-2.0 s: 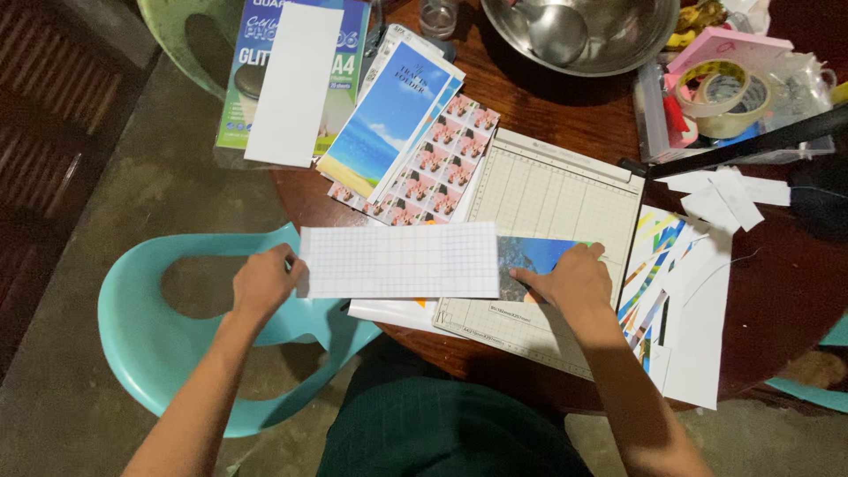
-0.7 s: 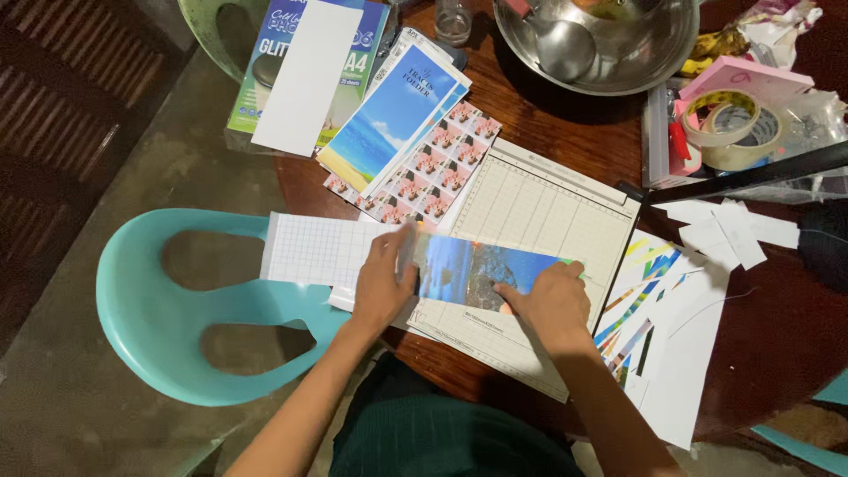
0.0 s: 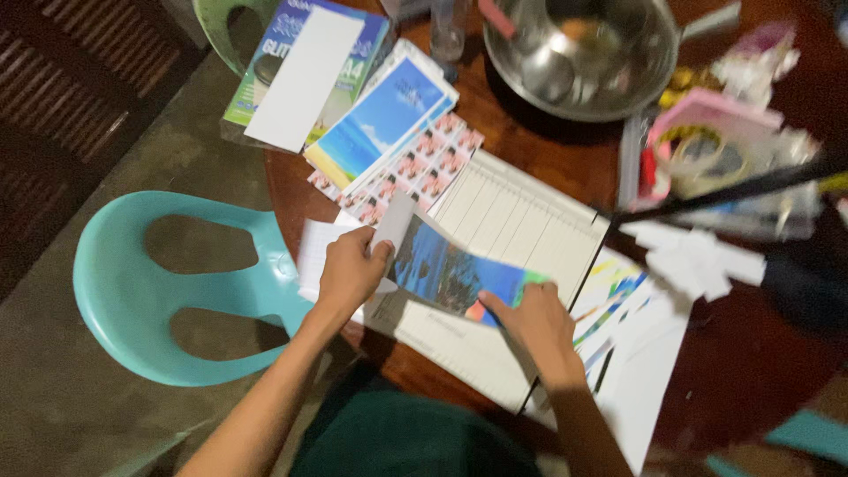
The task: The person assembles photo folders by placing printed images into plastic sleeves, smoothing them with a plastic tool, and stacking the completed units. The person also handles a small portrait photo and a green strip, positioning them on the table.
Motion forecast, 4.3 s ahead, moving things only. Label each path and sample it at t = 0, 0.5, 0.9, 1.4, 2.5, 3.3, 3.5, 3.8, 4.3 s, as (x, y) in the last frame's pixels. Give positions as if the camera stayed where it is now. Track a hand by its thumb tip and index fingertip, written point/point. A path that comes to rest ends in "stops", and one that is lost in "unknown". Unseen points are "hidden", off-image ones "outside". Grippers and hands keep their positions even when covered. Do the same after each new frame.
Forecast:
landscape print with laminating sheet: (457, 276) (572, 241) (531, 300) (516, 285) (515, 286) (516, 282) (526, 291) (527, 293) (500, 283)
orange plastic scraper: (379, 282) (379, 282) (379, 282) (383, 253) (509, 336) (518, 283) (518, 243) (513, 236) (413, 205)
left hand: (392, 244)/(384, 250) (511, 184)/(501, 188) (426, 209)/(416, 199) (385, 286)/(366, 244) (512, 305)/(519, 279) (519, 253)/(526, 246) (520, 244)/(524, 237) (514, 243)/(516, 234) (426, 211)/(428, 227)
right hand: (485, 298)/(529, 300) (586, 277)/(571, 232) (543, 334)/(552, 332) (538, 338)/(565, 302) (547, 355)/(581, 309) (551, 351)/(583, 307) (553, 354)/(583, 308) (552, 355)/(574, 310) (499, 355)/(509, 289)

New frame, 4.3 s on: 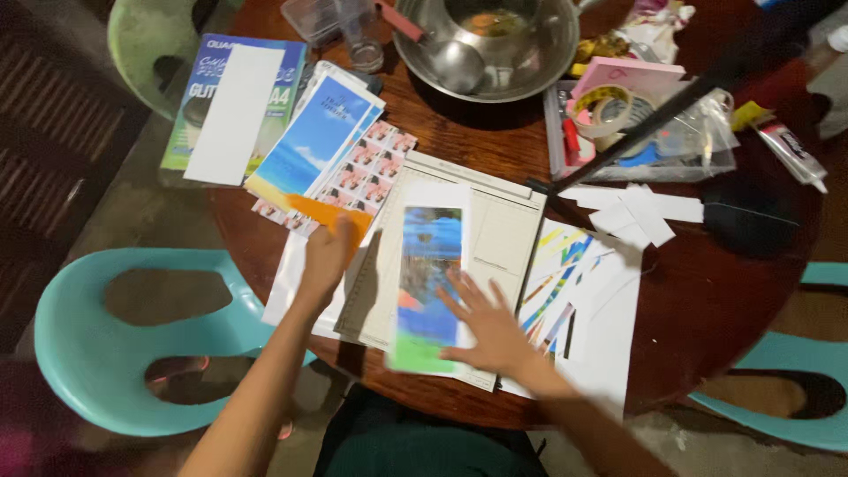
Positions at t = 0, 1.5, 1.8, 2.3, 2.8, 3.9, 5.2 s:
landscape print with laminating sheet: (429, 281) (421, 269) (419, 269) (431, 274) (422, 256) (433, 267) (429, 265)
orange plastic scraper: (334, 219) (475, 263) (471, 265) (461, 288) (455, 320) (449, 290) (488, 317)
left hand: (348, 223)/(356, 238) (471, 291)/(479, 262) (468, 274)/(480, 255) (461, 302)/(472, 282) (443, 322)/(451, 292) (440, 307)/(442, 288) (467, 296)/(471, 287)
right hand: (437, 351)/(438, 285) (492, 290)/(509, 253) (501, 283)/(504, 251) (516, 267)/(512, 239) (502, 286)/(492, 249) (513, 314)/(519, 306) (510, 313)/(518, 306)

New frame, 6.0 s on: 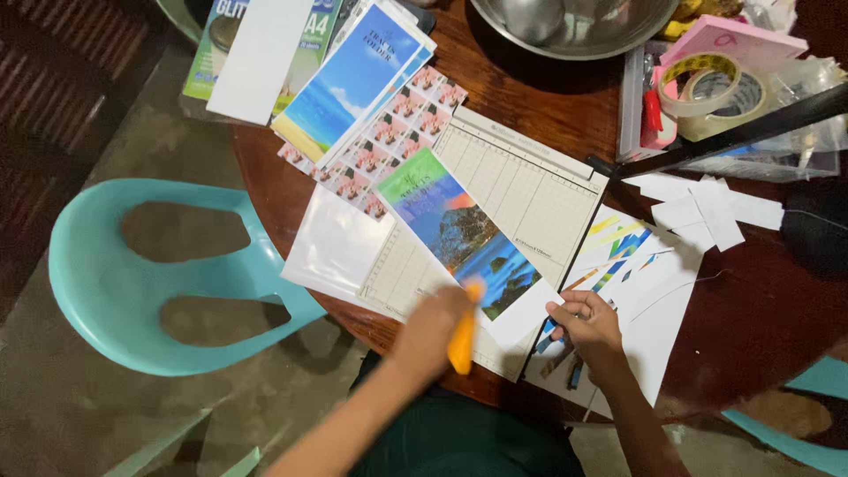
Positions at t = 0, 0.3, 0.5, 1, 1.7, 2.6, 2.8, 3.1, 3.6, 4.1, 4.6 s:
landscape print with laminating sheet: (466, 245) (462, 242) (457, 231) (461, 243) (464, 263) (472, 276) (474, 275) (474, 274) (475, 274) (474, 277) (478, 280)
orange plastic scraper: (465, 331) (462, 321) (439, 273) (441, 197) (442, 329) (429, 224) (461, 265) (464, 267) (465, 226) (479, 245) (486, 240)
left hand: (455, 311)/(465, 295) (460, 301)/(471, 287) (436, 266)/(445, 253) (448, 218)/(440, 195) (438, 319)/(458, 307) (436, 248)/(438, 222) (450, 262)/(464, 242) (459, 251)/(468, 235) (461, 234)/(466, 227) (479, 231)/(483, 221) (482, 224)/(483, 220)
right hand: (551, 307)/(561, 297) (542, 300)/(566, 277) (485, 297)/(509, 259) (484, 305)/(539, 272) (472, 343)/(490, 294) (477, 316)/(490, 263) (477, 314)/(489, 260) (477, 313)/(490, 258) (475, 315)/(522, 254) stops

